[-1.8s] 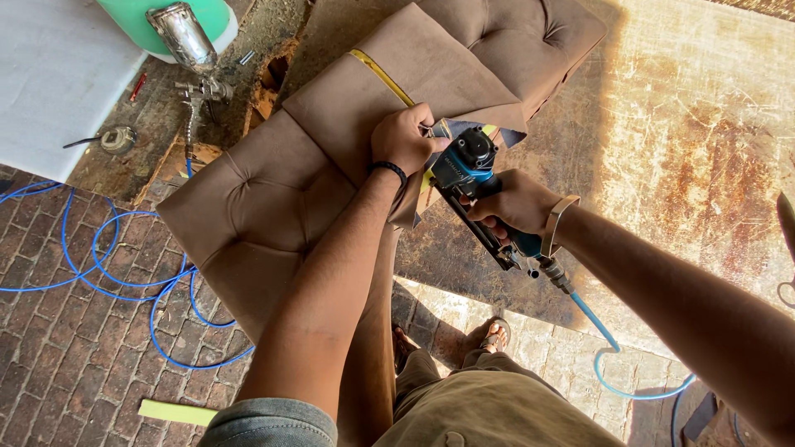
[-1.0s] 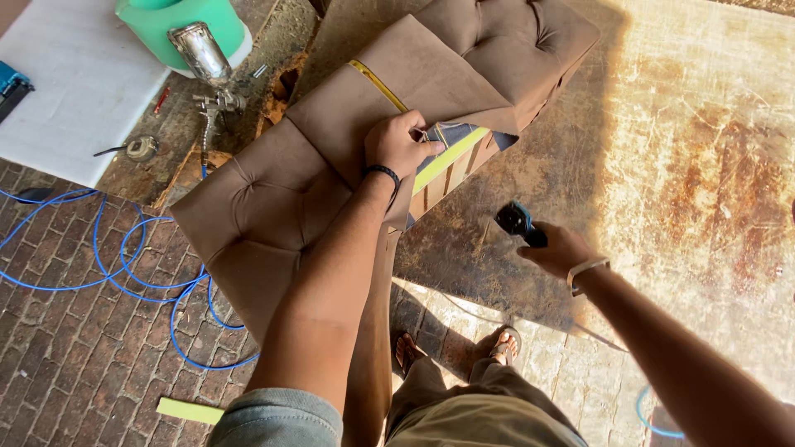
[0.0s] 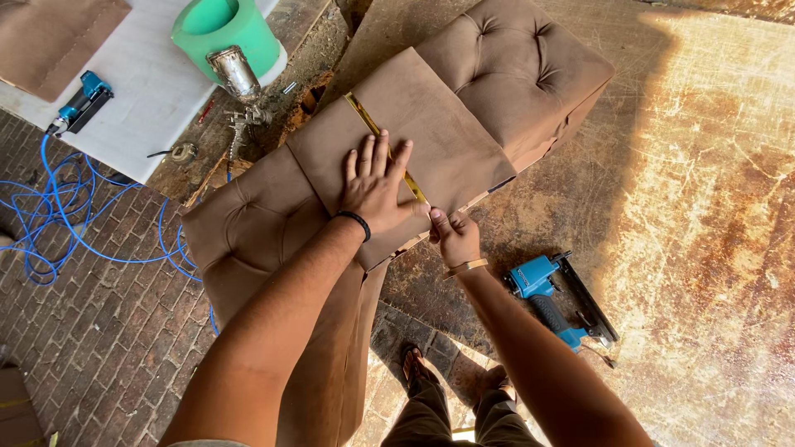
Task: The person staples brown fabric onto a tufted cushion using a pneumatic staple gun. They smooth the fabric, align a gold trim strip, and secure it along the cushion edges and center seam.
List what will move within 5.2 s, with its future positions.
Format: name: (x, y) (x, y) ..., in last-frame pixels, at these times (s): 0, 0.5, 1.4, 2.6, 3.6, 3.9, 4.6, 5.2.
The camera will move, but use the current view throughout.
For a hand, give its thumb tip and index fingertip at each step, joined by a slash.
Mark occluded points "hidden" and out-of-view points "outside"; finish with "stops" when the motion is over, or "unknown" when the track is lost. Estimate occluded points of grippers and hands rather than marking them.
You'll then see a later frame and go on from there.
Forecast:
blue pneumatic staple gun: (559, 300) (559, 300) (452, 258) (553, 291) (515, 222) (509, 226) (478, 245) (510, 269)
left hand: (425, 201)/(404, 137) (419, 211)/(405, 137) (416, 215)/(404, 140) (494, 170)/(492, 109) (483, 178)/(497, 114) (478, 186)/(493, 120) (442, 177)/(444, 132) (374, 199)/(374, 161)
right hand: (430, 205)/(430, 223) (462, 230)/(470, 228) (444, 256)/(437, 243) (498, 156)/(482, 167) (502, 220)/(499, 214) (498, 222)/(495, 218) (464, 244)/(462, 239) (481, 278)/(505, 253)

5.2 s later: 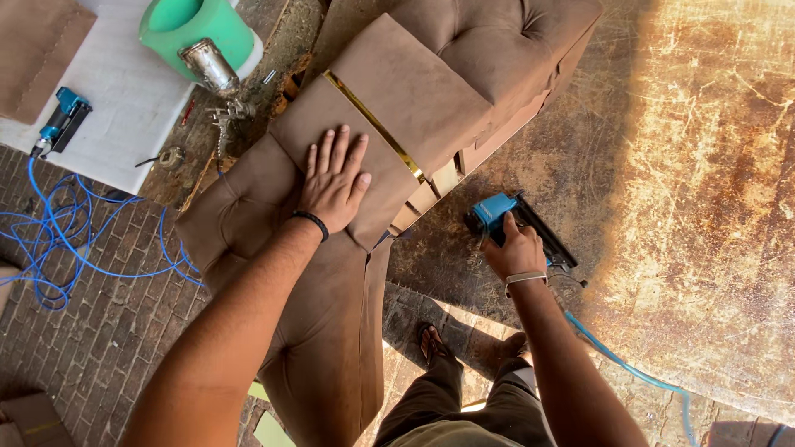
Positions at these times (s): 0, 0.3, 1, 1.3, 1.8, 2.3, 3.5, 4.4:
blue pneumatic staple gun: (515, 230) (517, 236) (517, 236) (516, 227) (409, 252) (408, 260) (433, 228) (427, 245)
left hand: (367, 174)/(362, 135) (369, 207)/(352, 161) (378, 225)/(334, 152) (374, 224)/(335, 155) (374, 222)/(338, 157) (373, 226)/(338, 156) (386, 199)/(404, 137) (372, 204)/(390, 151)
right hand: (486, 243)/(508, 216) (382, 227)/(377, 243) (390, 224)/(389, 223) (496, 253)/(522, 211) (403, 267)/(412, 259) (401, 269)/(405, 259) (429, 246)/(435, 235) (418, 260)/(421, 248)

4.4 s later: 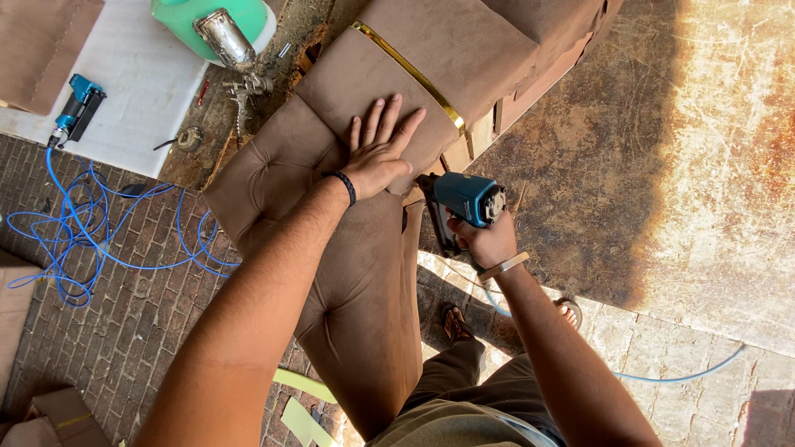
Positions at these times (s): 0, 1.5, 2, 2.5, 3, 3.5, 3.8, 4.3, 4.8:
blue pneumatic staple gun: (461, 209) (661, 208) (661, 208) (661, 208) (661, 208) hidden hidden hidden hidden
brown tufted cushion with gold trim: (391, 106) (391, 106) (391, 106) (391, 106) (386, 84) (383, 100) (352, 112) (225, 288) outside
left hand: (402, 168)/(420, 109) (395, 147)/(391, 114) (406, 152)/(399, 118) (423, 155)/(414, 120) (378, 180)/(368, 157) (340, 345)/(357, 334) (346, 369)/(358, 370) outside outside

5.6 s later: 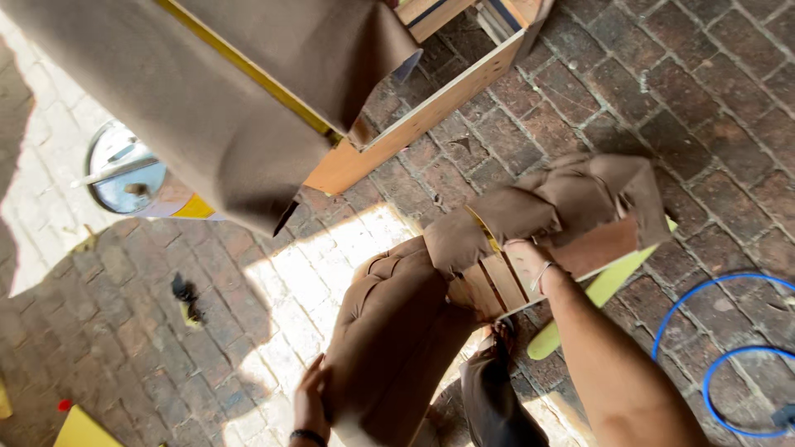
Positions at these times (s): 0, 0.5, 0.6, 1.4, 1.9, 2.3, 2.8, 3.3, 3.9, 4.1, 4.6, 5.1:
brown tufted cushion with gold trim: (472, 267) (454, 260) (462, 259) (425, 226) (425, 226) (425, 226) (425, 226) (425, 226) (425, 226) (425, 226) (425, 226) hidden
brown padded fabric panel with gold strip: (230, 75) (230, 75) (230, 75) (230, 75) (230, 75) (230, 75) (230, 75) (230, 75) outside outside (233, 190) outside
left hand: (317, 360)/(324, 350) (348, 314)/(317, 289) (362, 308)/(336, 281) (771, 243)/(731, 229) outside outside unknown
right hand: (496, 243)/(492, 243) (532, 378)/(527, 366) (546, 398)/(541, 385) outside outside outside unknown

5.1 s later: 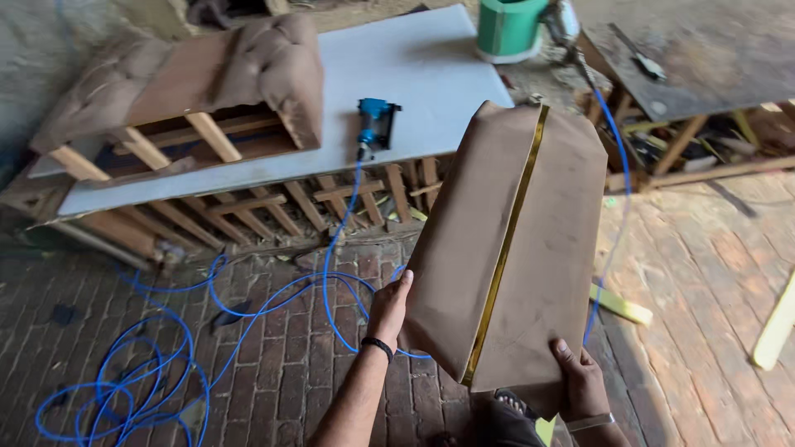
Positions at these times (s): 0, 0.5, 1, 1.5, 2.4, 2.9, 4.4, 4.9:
brown padded fabric panel with gold strip: (512, 246) (239, 141) (152, 72) (128, 54) (128, 50) (137, 55) (150, 52) (114, 50)
left hand: (411, 275)/(418, 289) (207, 224)/(226, 240) (133, 133)/(149, 162) (169, 126)/(165, 129) (163, 112)/(151, 99) (177, 110)/(162, 105) (262, 109)/(261, 88) (179, 159)/(178, 117)
right hand: (562, 343)/(550, 335) (343, 204)/(344, 206) (239, 109)/(254, 119) (240, 110)/(260, 105) (235, 98)/(240, 92) (240, 100)/(248, 93) (277, 122)/(276, 112) (230, 137)/(209, 107)

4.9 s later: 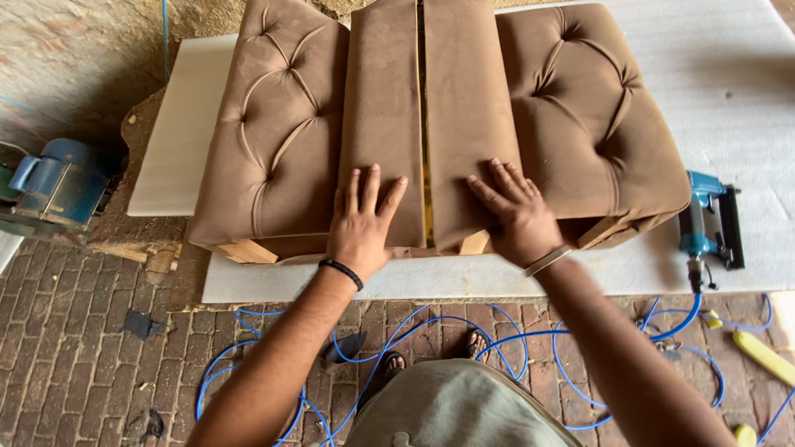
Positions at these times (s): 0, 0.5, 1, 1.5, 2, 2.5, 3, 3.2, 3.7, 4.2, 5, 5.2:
brown padded fabric panel with gold strip: (425, 124) (438, 131) (434, 128) (429, 121) (428, 123) (430, 121) (434, 118) (432, 116) (429, 101) (432, 112) (435, 97) (434, 110)
left hand: (397, 244)/(402, 178) (398, 234)/(381, 142) (382, 225)/(382, 163) (368, 221)/(375, 170) (364, 225)/(374, 176) (373, 220)/(378, 170) (382, 223)/(379, 166) (423, 231)/(407, 182) (449, 205)/(441, 167) (391, 237)/(395, 151) (445, 217)/(445, 189) (443, 213)/(450, 186)
right hand: (491, 223)/(470, 175) (521, 211)/(522, 153) (523, 215)/(517, 157) (509, 218)/(511, 162) (518, 222)/(514, 170) (515, 213)/(509, 167) (522, 206)/(515, 164) (509, 204)/(512, 167) (512, 213)/(512, 167) (516, 214)/(515, 170) (535, 196)/(530, 175) (482, 117)/(499, 80)

